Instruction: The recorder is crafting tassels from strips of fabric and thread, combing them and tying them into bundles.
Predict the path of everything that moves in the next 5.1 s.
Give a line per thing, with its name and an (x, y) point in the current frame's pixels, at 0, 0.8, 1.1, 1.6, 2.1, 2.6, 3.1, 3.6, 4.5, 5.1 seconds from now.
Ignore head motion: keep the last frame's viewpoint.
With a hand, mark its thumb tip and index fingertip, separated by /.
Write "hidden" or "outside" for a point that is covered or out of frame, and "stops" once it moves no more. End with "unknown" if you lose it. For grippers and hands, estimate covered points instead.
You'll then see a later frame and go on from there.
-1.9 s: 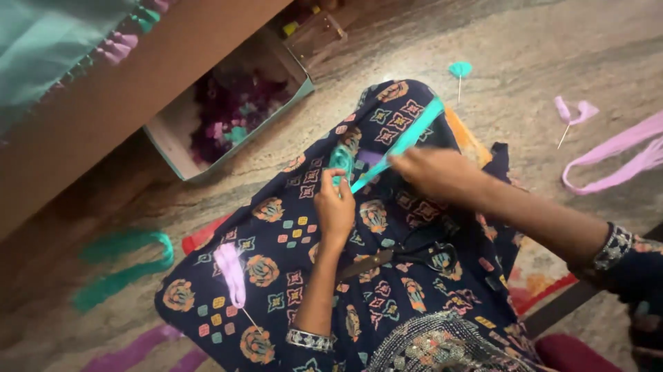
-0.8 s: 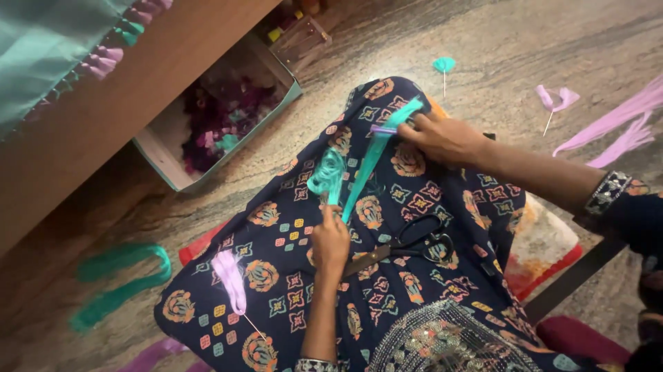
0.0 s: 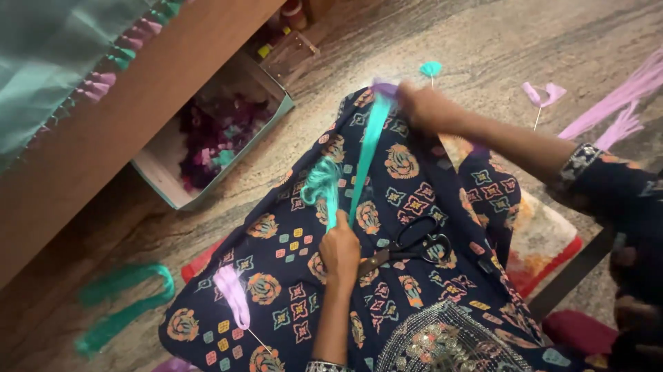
purple comb: (399, 93) (427, 100) (423, 48) (375, 76) (369, 124) (371, 113) (367, 109) (379, 90) (415, 75) (399, 115)
right hand: (408, 115)/(399, 103) (416, 69)/(410, 72) (431, 77)/(432, 87) (401, 101)/(397, 89) (403, 120)/(390, 106) (408, 115)/(398, 100) (408, 132)/(394, 118) (410, 121)/(402, 111) (435, 108)/(430, 99) (437, 114)/(429, 107)

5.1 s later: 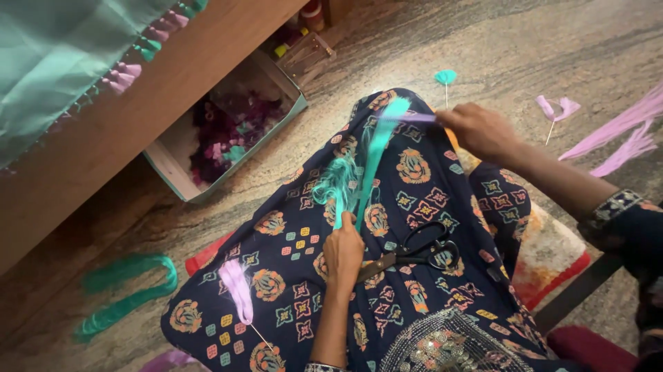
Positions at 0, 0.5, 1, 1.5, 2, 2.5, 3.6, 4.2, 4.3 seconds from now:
teal thread bundle: (367, 182) (356, 190) (322, 199) (270, 245) (244, 306) (246, 304) (242, 304) (235, 289) (243, 281)
purple comb: (414, 118) (430, 215) (407, 226) stops
left hand: (351, 226)/(350, 219) (325, 209)/(323, 200) (288, 187)/(283, 183) (204, 275)/(195, 273) outside (291, 238)/(292, 231) (309, 236)/(305, 232) (294, 229)/(291, 223) (296, 227)/(294, 221)
right hand: (451, 120)/(443, 112) (431, 189)/(421, 183) (339, 192)/(331, 196) (339, 200)/(337, 205) (302, 240)/(302, 243) (299, 247)/(300, 244) (317, 230)/(314, 229) (305, 152)/(300, 147) (314, 103)/(310, 102)

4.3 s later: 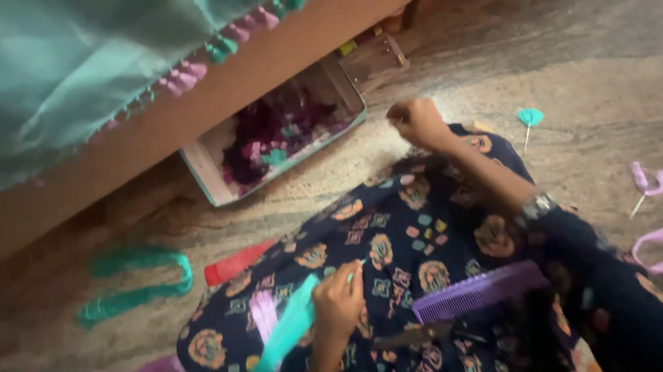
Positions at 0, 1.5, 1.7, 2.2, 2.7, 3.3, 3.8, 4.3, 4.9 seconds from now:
teal thread bundle: (292, 322) (300, 278) (301, 281) (296, 291) (263, 350) outside outside (251, 371) (254, 360)
metal needle: hidden hidden hidden hidden hidden (361, 199) (358, 219) (325, 245) (369, 224)
left hand: (358, 269)/(357, 262) (330, 227)/(328, 224) (333, 228)/(331, 226) (334, 226)/(332, 222) (310, 230)/(309, 223) (298, 262)/(296, 255) (304, 254)/(304, 251) (311, 257)/(313, 257) (307, 258)/(310, 260)
right hand: (396, 123)/(391, 119) (348, 64)/(353, 51) (348, 59)/(352, 47) (384, 43)/(388, 37) (387, 138)/(381, 128) (363, 199)/(361, 196) (377, 221)/(371, 215) (345, 242)/(343, 243) (369, 226)/(367, 224)

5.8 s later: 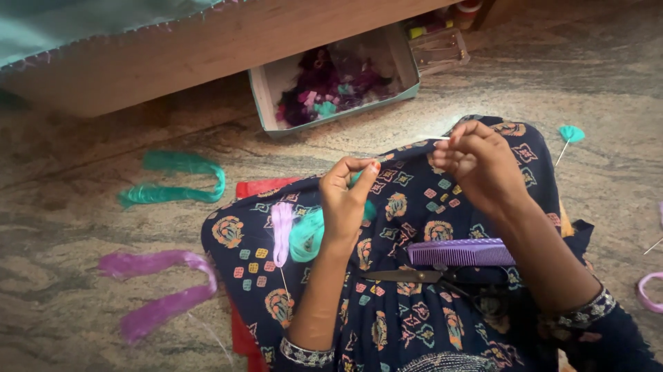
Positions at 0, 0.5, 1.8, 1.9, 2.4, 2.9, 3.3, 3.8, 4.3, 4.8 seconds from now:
teal thread bundle: (308, 232) (309, 231) (323, 227) (325, 225) (322, 224) (320, 225) (319, 224) (322, 221) stops
metal needle: (439, 137) (401, 155) (394, 160) (396, 159) (392, 162) (396, 172) (394, 178) hidden hidden hidden
left hand: (375, 166)/(376, 166) (378, 167)/(379, 165) (379, 161)/(383, 162) (377, 159)/(382, 159) (380, 157)/(386, 156) (384, 161)/(387, 162) (361, 149)/(382, 156) (404, 168)/(393, 156) (386, 161)/(387, 163) (400, 157)/(391, 153)
right hand: (455, 139)/(457, 137) (413, 162)/(406, 157) (409, 163)/(413, 167) (408, 162)/(411, 166) (403, 171)/(400, 168) (399, 165)/(398, 158) (399, 159)/(397, 158) (400, 158)/(396, 166) (406, 158)/(401, 156) (405, 157)/(399, 159)

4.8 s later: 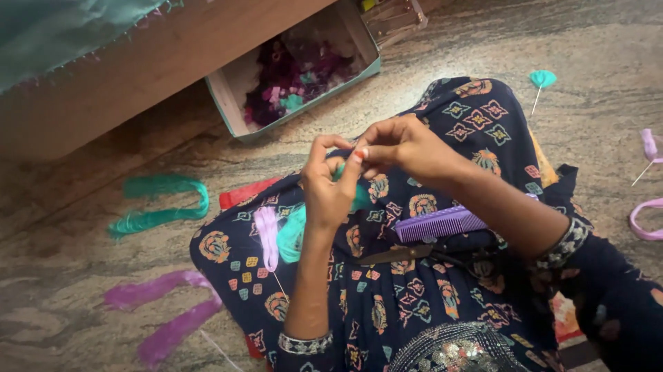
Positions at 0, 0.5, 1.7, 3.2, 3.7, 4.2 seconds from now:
teal thread bundle: (293, 229) (293, 230) (342, 186) (481, 77) (460, 96) (496, 85)
metal needle: hidden hidden (370, 138) outside outside outside
left hand: (356, 152)/(346, 149) (379, 167)/(350, 164) (334, 102)/(346, 99) (374, 77)/(378, 55) (466, 4)/outside (495, 10)/(497, 4)
right hand: (362, 150)/(358, 153) (361, 158)/(362, 162) (380, 139)/(390, 157) outside outside outside

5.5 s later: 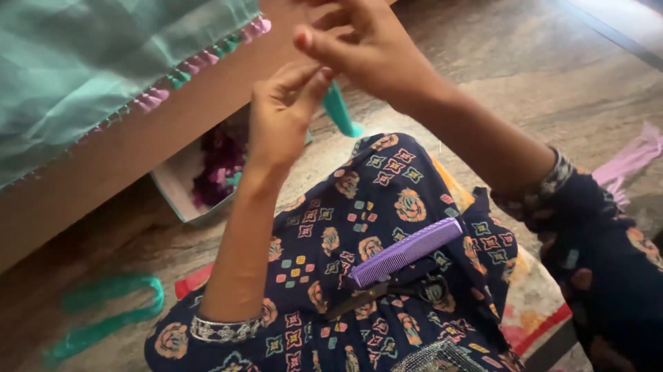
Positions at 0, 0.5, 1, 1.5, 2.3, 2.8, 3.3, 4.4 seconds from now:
teal thread bundle: (337, 109) (366, 96) (448, 76) (394, 179) (384, 191) (380, 192) (387, 189) (378, 184)
purple comb: (406, 252) (394, 272) (383, 277) (389, 169) (382, 171) (398, 130) (377, 192) (403, 126)
metal needle: hidden (362, 3) (424, 10) (358, 192) (339, 221) (338, 224) (342, 229) (341, 234)
left hand: (324, 77)/(335, 66) (368, 37)/(372, 22) (420, 47)/(426, 45) (361, 207)/(368, 201) (341, 227)/(345, 218) (340, 227)/(342, 219) (348, 230)/(347, 223) (343, 228)/(341, 224)
right hand: (314, 36)/(313, 19) (413, 271)/(395, 248) (415, 265)/(409, 260) (412, 189)/(410, 170) (408, 185)/(400, 167) (417, 162)/(413, 143) (408, 201)/(385, 188) (431, 144)/(428, 124)

